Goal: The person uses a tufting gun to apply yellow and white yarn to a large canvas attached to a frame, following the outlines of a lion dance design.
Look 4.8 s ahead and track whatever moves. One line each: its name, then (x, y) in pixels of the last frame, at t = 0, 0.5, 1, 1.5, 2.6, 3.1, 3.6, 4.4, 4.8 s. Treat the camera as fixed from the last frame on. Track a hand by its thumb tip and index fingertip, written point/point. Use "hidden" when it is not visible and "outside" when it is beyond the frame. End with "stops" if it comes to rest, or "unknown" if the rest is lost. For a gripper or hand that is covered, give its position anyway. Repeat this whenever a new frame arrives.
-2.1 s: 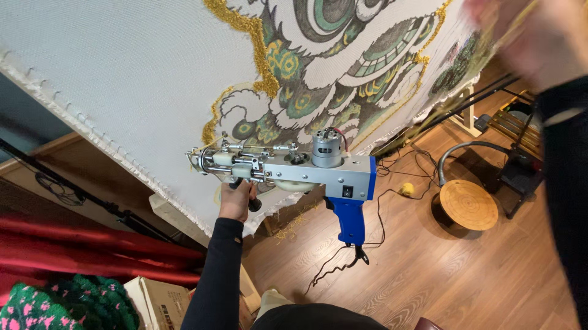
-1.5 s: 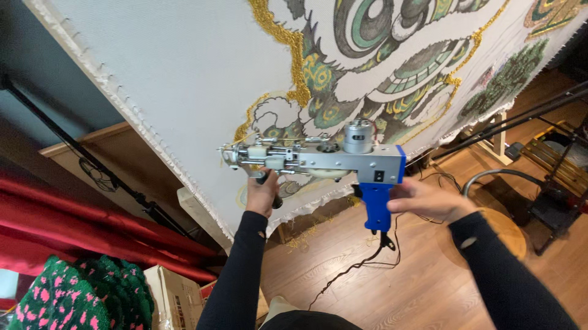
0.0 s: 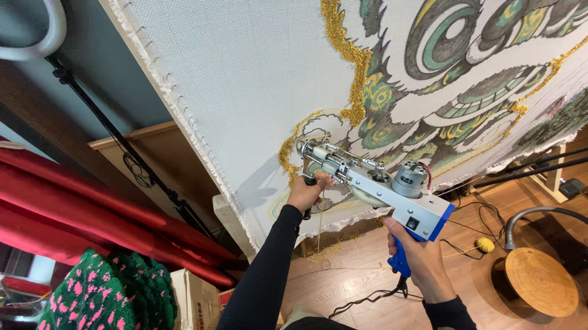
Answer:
silver and blue tufting gun: (384, 192) (348, 192) (345, 186) (367, 191) (378, 192) (353, 184) (352, 183) (357, 180) (391, 189)
left hand: (328, 177)/(328, 180) (311, 162)/(307, 170) (307, 160)/(302, 161) (323, 170)/(319, 171) (330, 177)/(325, 178) (315, 162)/(309, 166) (313, 158)/(306, 161) (314, 151)/(309, 154) (337, 164)/(340, 164)
right hand: (387, 221)/(391, 225) (345, 218)/(354, 206) (342, 213)/(350, 209) (369, 222)/(366, 217) (386, 223)/(379, 222) (354, 213)/(355, 214) (350, 209)/(352, 215) (354, 203)/(357, 215) (399, 222)/(390, 216)

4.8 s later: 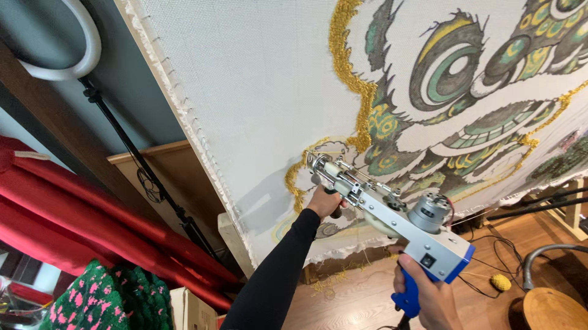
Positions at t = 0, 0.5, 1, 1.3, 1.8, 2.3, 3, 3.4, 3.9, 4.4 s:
silver and blue tufting gun: (395, 221) (394, 227) (383, 223) (369, 218) (354, 212) (356, 210) (374, 213) (410, 228) (387, 227) (382, 224)
left hand: (342, 192)/(344, 192) (343, 201)/(338, 204) (338, 206)/(333, 207) (329, 196)/(323, 198) (317, 183)/(315, 189) (318, 178)/(313, 183) (331, 184)/(332, 185) (347, 190)/(346, 189) (339, 206)/(331, 206) (338, 206)/(328, 205)
right hand: (402, 257)/(393, 250) (402, 265)/(393, 261) (388, 258)/(380, 256) (370, 250)/(368, 250) (350, 240)/(354, 244) (352, 236)/(354, 243) (372, 245)/(370, 241) (414, 265)/(402, 257) (393, 265)/(385, 264) (385, 257)/(378, 257)

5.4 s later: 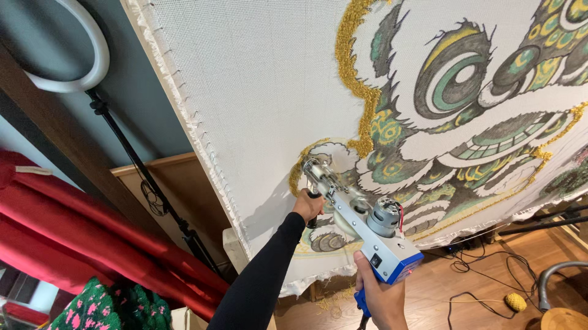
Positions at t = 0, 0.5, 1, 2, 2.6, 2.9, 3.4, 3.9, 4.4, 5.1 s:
silver and blue tufting gun: (362, 226) (364, 226) (366, 225) (424, 238) (397, 237) (394, 235) (370, 220) (367, 221) (370, 215) (421, 228)
left hand: (328, 194)/(322, 200) (325, 194)/(321, 196) (325, 190)/(319, 191) (358, 201)/(352, 203) (349, 218)/(341, 218) (346, 216)/(339, 217) (330, 199)/(324, 200) (326, 192)/(318, 192) (327, 184)/(320, 185) (361, 204)/(356, 203)
right hand: (357, 255)/(362, 262) (357, 251)/(361, 260) (359, 250)/(363, 260) (433, 283)/(416, 274) (406, 277)/(395, 276) (402, 273)/(391, 274) (367, 254)/(370, 260) (362, 249)/(365, 257) (365, 245)/(365, 250) (437, 277)/(419, 270)

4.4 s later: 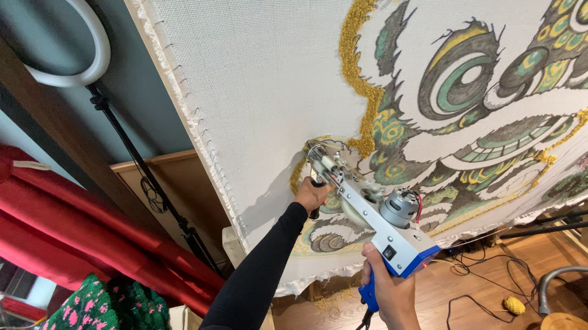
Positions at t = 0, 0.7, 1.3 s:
silver and blue tufting gun: (373, 217) (426, 232) (495, 246)
left hand: (329, 185)/(322, 185) (363, 205)/(359, 204) (396, 233)/(394, 229)
right hand: (368, 248)/(367, 254) (442, 284)/(424, 276) (408, 300)/(407, 276)

